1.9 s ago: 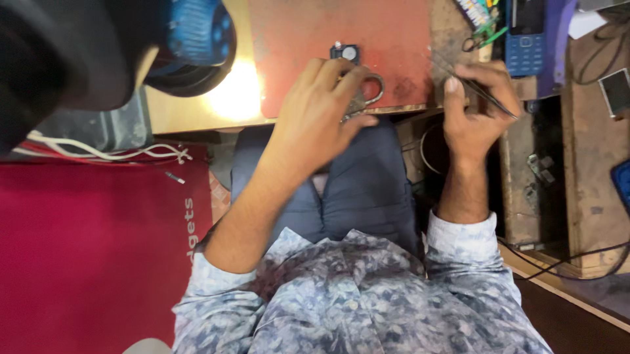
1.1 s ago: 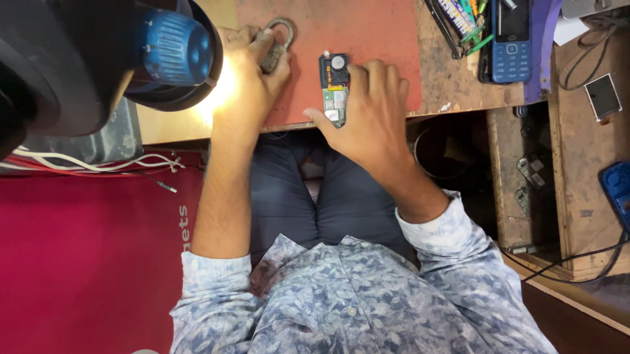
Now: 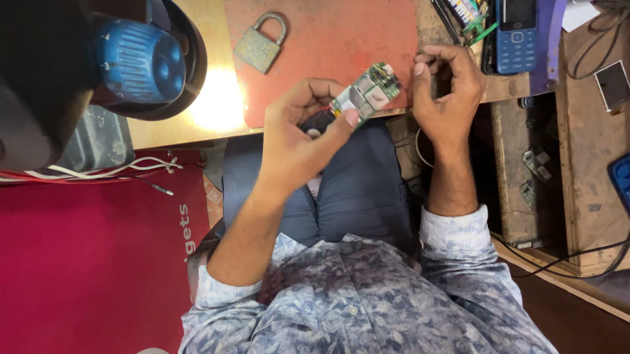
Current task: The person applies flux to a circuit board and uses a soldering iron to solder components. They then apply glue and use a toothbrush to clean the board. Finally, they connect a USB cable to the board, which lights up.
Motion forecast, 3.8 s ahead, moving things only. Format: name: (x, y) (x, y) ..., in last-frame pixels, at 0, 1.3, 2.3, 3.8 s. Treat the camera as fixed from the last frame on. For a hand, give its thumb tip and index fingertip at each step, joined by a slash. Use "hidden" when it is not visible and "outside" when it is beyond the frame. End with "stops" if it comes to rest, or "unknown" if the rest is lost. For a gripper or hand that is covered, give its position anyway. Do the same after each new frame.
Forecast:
phone circuit board: (354, 100) (377, 161) (351, 66) (345, 69)
flux syringe with green plunger: (466, 11) (466, 11) (473, 14) (400, 78)
left hand: (354, 112)/(348, 95) (375, 173)/(361, 161) (350, 74)/(349, 49) (344, 76)/(343, 53)
right hand: (423, 64)/(430, 49) (446, 138)/(431, 134) (472, 27)/(493, 8) (419, 97)/(420, 90)

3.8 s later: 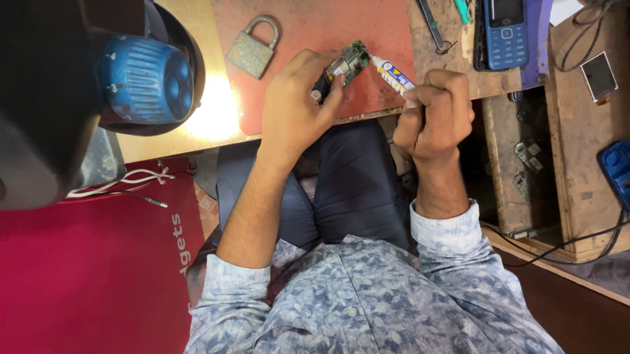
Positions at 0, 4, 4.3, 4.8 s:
flux syringe with green plunger: (397, 80) hidden (462, 22) (462, 22)
soldering iron: hidden hidden (424, 120) (405, 128)

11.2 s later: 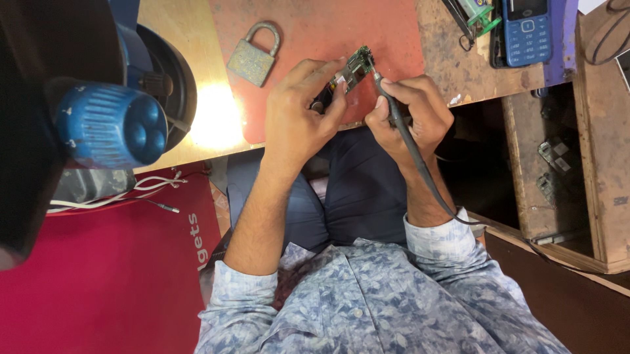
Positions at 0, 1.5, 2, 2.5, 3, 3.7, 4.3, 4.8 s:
soldering iron: (405, 133) (405, 134) (405, 134) (404, 134) (403, 133) (403, 133) (405, 134) (414, 142)

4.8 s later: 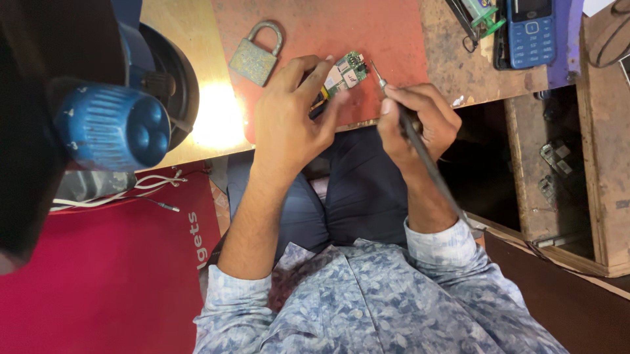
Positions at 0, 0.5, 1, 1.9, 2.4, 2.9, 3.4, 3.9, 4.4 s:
soldering iron: (415, 141) (396, 142) stops
right hand: (388, 99)/(392, 87) (373, 99)/(380, 89) (373, 96)/(379, 86) (372, 100)/(377, 88) (370, 100)/(372, 88) stops

